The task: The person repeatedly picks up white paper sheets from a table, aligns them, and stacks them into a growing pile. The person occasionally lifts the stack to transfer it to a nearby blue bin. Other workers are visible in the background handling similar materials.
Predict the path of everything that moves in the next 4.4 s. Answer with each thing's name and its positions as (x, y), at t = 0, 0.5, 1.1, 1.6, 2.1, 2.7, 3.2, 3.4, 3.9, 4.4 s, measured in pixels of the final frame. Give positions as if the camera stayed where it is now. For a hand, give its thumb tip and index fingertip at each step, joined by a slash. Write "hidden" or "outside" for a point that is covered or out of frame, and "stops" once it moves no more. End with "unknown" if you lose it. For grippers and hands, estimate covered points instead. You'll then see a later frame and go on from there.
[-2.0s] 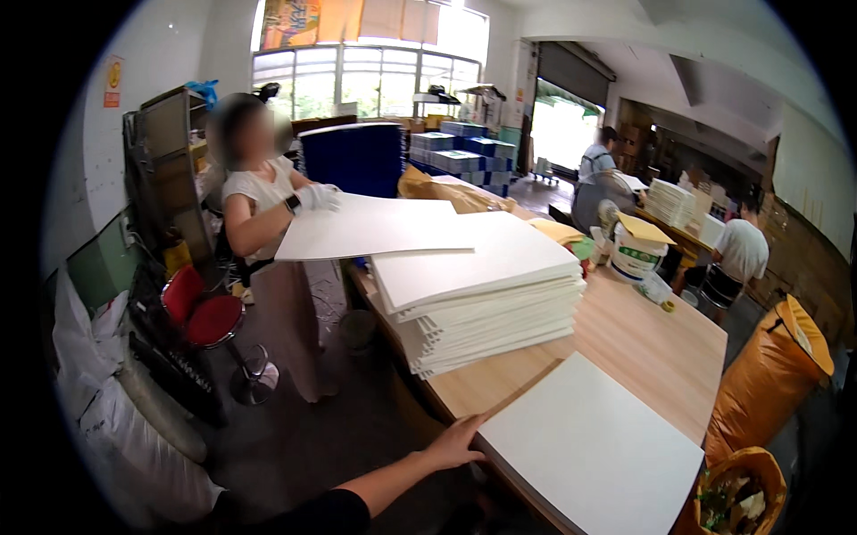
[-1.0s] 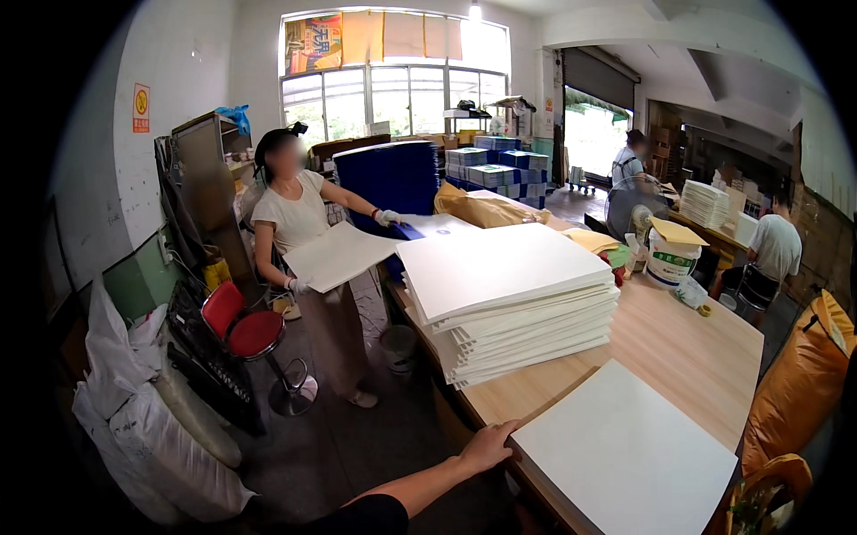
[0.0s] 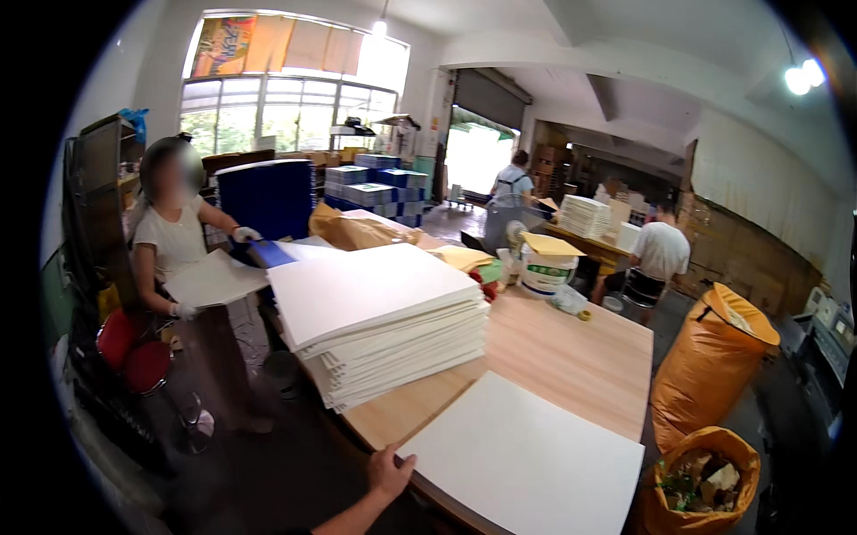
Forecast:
left hand: (416, 458)/(401, 448) (500, 486)/(505, 470) (551, 533)/(554, 530) (559, 532)/(559, 529) (563, 534)/(561, 534) (565, 529)/(570, 523) outside/(571, 522) outside/(572, 521) (553, 526)/(573, 515) (558, 528)/(576, 511)
right hand: outside outside outside outside outside outside (626, 527)/outside (626, 524)/(616, 534) (620, 520)/outside (620, 518)/outside

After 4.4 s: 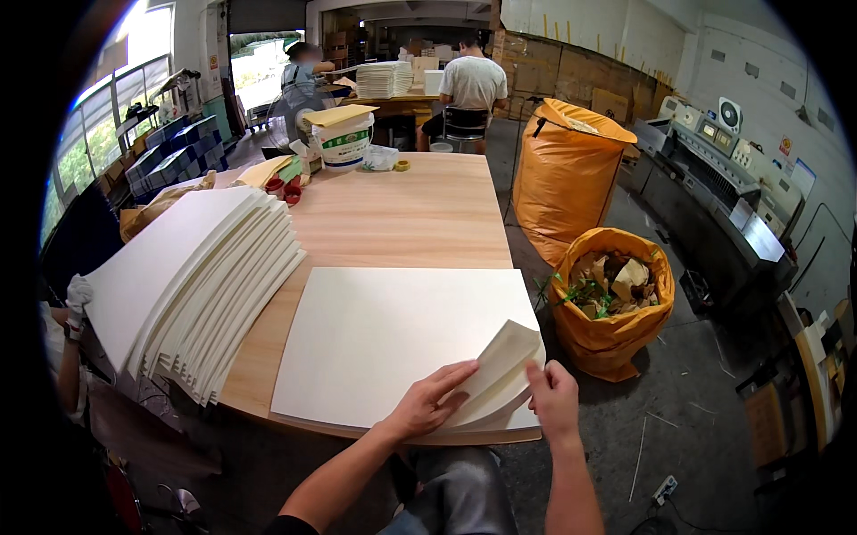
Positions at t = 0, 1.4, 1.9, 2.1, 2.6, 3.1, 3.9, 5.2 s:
bunch of white paper sheets: (407, 342) (404, 332) (407, 315) (402, 322) stops
left hand: (472, 402)/(478, 375) (464, 421)/(475, 396) (457, 406)/(468, 372) (455, 402)/(463, 364) (466, 393)/(493, 389) (473, 420)/(487, 389) (462, 401)/(482, 389) (469, 406)/(487, 382)
right hand: (532, 364)/(535, 385) (474, 434)/(483, 414) (459, 421)/(469, 392) (461, 421)/(472, 393) (527, 402)/(541, 414) (526, 367)/(523, 387) (521, 366)/(521, 387) (531, 367)/(525, 391)

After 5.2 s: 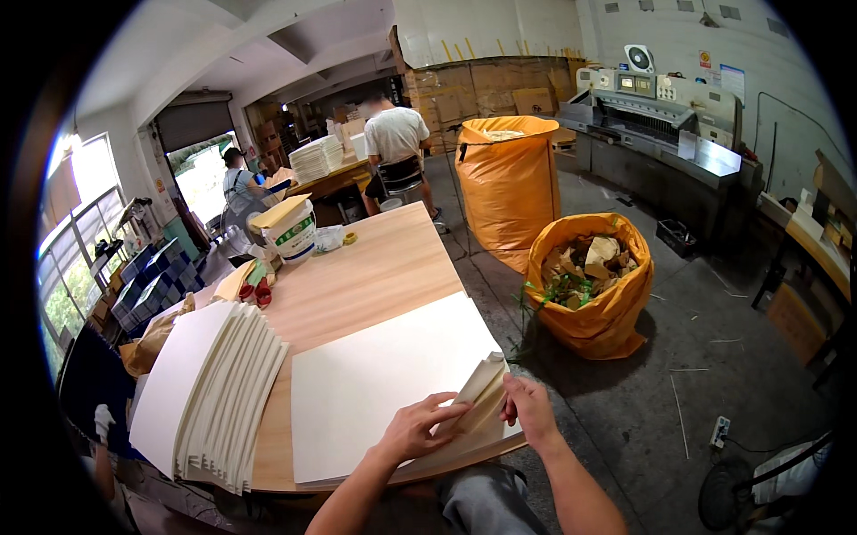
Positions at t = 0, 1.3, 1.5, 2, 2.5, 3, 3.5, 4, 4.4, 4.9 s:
right hand: (504, 380)/(507, 402) (485, 450)/(481, 428) (525, 424)/(534, 421) (507, 392)/(516, 403) (509, 383)/(510, 402) (505, 388)/(512, 409) (509, 385)/(509, 406) stops

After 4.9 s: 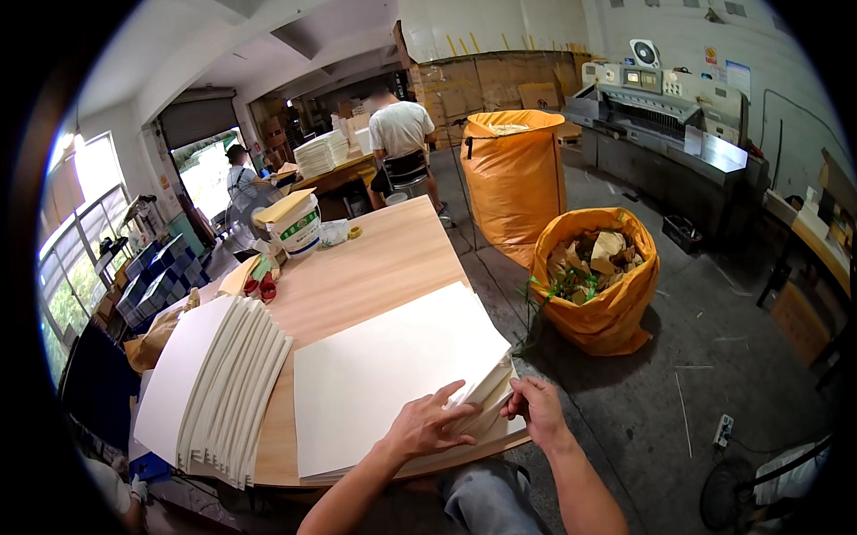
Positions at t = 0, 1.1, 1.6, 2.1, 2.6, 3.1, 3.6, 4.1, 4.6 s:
bunch of white paper sheets: (398, 372) (397, 376) (388, 377) (410, 402) (419, 381) (347, 369) (150, 346) (164, 385) (174, 376)
left hand: (469, 431)/(479, 408) (476, 432)/(471, 396) (341, 460)/(334, 446) (403, 505)/(374, 493) (392, 471)/(388, 451) (347, 501)/(332, 479) (157, 439)/(159, 425) (172, 446)/(177, 437) (342, 460)/(334, 442)
right hand: (515, 379)/(516, 397) (486, 453)/(482, 426) (492, 451)/(498, 414) (515, 448)/(508, 409) (526, 431)/(520, 389) (453, 424)/(449, 406) (186, 380)/(189, 377) (301, 494)/(299, 492) (573, 398)/(572, 404)

